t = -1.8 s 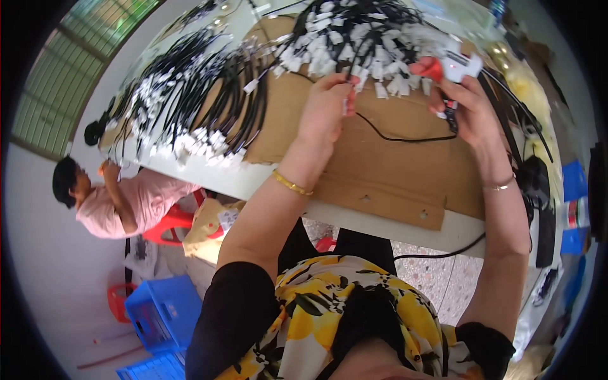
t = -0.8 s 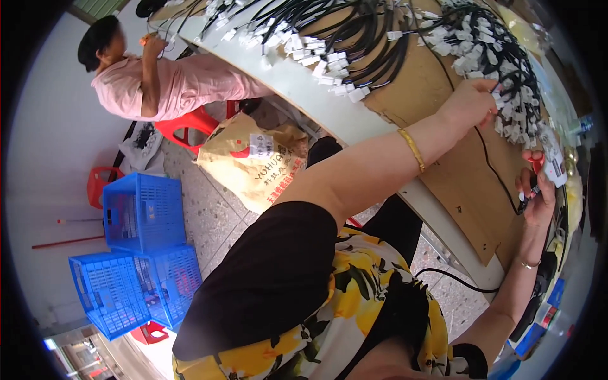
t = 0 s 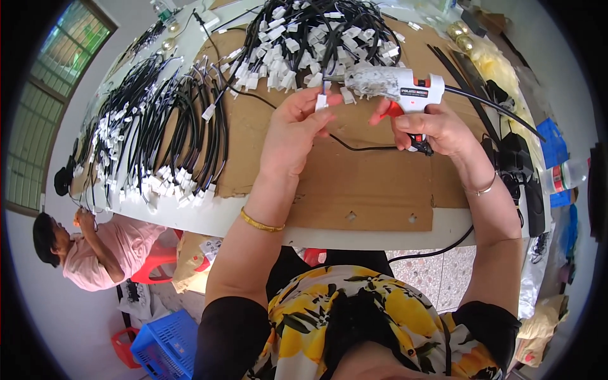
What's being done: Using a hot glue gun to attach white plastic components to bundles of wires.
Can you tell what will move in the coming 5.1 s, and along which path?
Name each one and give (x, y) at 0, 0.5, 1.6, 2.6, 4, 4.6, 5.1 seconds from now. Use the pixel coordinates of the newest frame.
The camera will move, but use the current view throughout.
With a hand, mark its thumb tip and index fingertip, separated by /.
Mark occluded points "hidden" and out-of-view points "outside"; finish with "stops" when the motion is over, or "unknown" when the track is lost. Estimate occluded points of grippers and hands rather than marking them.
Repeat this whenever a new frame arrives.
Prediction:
white hot glue gun: (410, 90) (402, 98) (391, 102) (395, 95) stops
left hand: (326, 111)/(327, 94) (319, 107)/(303, 91) (316, 107)/(301, 96) (322, 105)/(307, 94) (319, 104)/(309, 89) (321, 108)/(304, 95) (322, 103)/(314, 97)
right hand: (401, 119)/(382, 103) (391, 124)/(378, 109) (379, 128)/(382, 125) (384, 120)/(383, 119) (395, 127)/(386, 115) stops

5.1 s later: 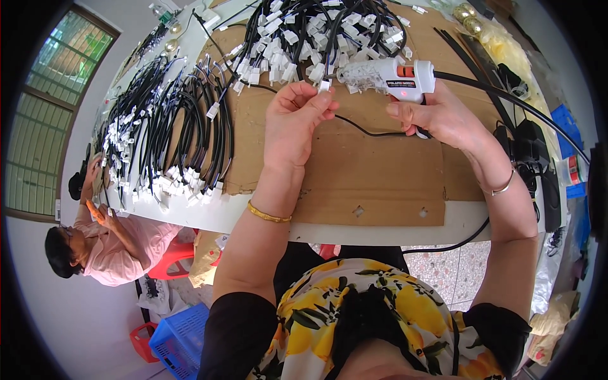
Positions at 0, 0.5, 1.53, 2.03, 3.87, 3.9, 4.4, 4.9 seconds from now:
left hand: (323, 94)/(315, 89) (325, 98)/(314, 85) (318, 95)/(299, 80) (316, 94)/(297, 81) (318, 97)/(302, 85) (317, 97)/(302, 85) (316, 98)/(304, 86) (312, 101)/(306, 88)
right hand: (399, 112)/(395, 104) (395, 112)/(395, 105) (397, 114)/(398, 114) (387, 113)/(390, 107) (388, 114)/(387, 106) (388, 114)/(386, 105) (387, 116)/(388, 110) (385, 115)/(391, 117)

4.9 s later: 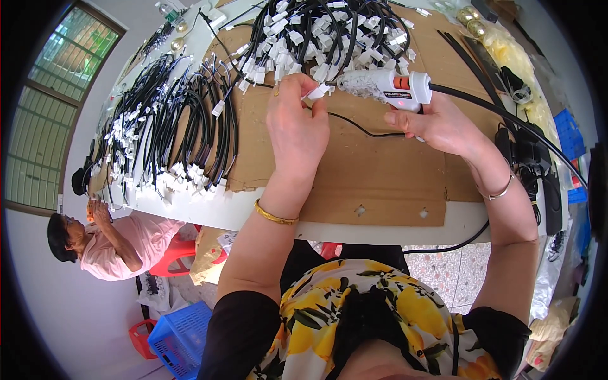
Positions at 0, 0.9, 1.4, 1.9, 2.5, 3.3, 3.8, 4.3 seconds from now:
left hand: (316, 100)/(310, 88) (315, 97)/(308, 86) (316, 97)/(306, 86) (320, 91)/(302, 81) (317, 90)/(307, 78) (321, 93)/(305, 78) stops
right hand: (388, 115)/(393, 118) (394, 117)/(392, 109) (393, 120)/(393, 112) (395, 115)/(392, 106) (393, 113)/(396, 108) (390, 116)/(390, 106) (391, 118)/(391, 106) (403, 114)/(398, 105)

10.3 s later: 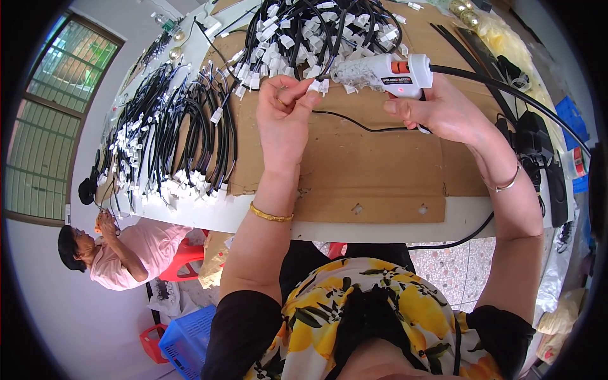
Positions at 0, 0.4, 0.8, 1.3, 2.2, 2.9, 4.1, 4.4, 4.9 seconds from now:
black cable with white connector: (315, 84) (316, 85) (317, 86) (322, 89) (324, 91) stops
left hand: (314, 94)/(296, 82) (314, 94)/(297, 82) (315, 94)/(299, 82) (318, 97)/(303, 83) (320, 100)/(308, 85) stops
right hand: (393, 109)/(387, 96) (394, 112)/(389, 103) (391, 110)/(393, 104) (391, 112)/(396, 110) (386, 107)/(391, 98) (386, 106)/(387, 95) (390, 105)/(386, 91) stops

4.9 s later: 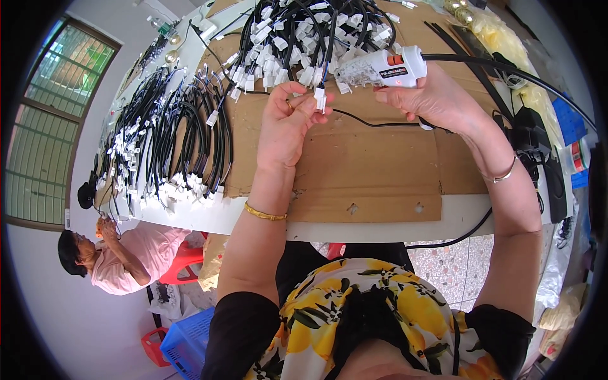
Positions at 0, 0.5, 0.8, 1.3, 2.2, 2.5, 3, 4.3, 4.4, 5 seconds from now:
white hot glue gun: (392, 68) (396, 69) (396, 67) (394, 60) (296, 150) (327, 129) (316, 129) (385, 72) stops
black cable with white connector: (320, 93) (320, 93) (323, 95) (321, 90) (292, 99) (295, 94) (290, 97) (312, 87) stops
left hand: (312, 98)/(305, 89) (314, 100)/(303, 89) (317, 102)/(304, 89) (316, 102)/(325, 98) (297, 111)/(297, 107) (295, 112)/(295, 105) (291, 114)/(289, 100) (311, 100)/(297, 90) stops
right hand: (380, 98)/(380, 89) (385, 98)/(379, 88) (384, 94)/(378, 87) (383, 84)/(383, 74) (352, 169)/(347, 137) (364, 147)/(359, 119) (354, 137)/(351, 117) (374, 96)/(375, 93) stops

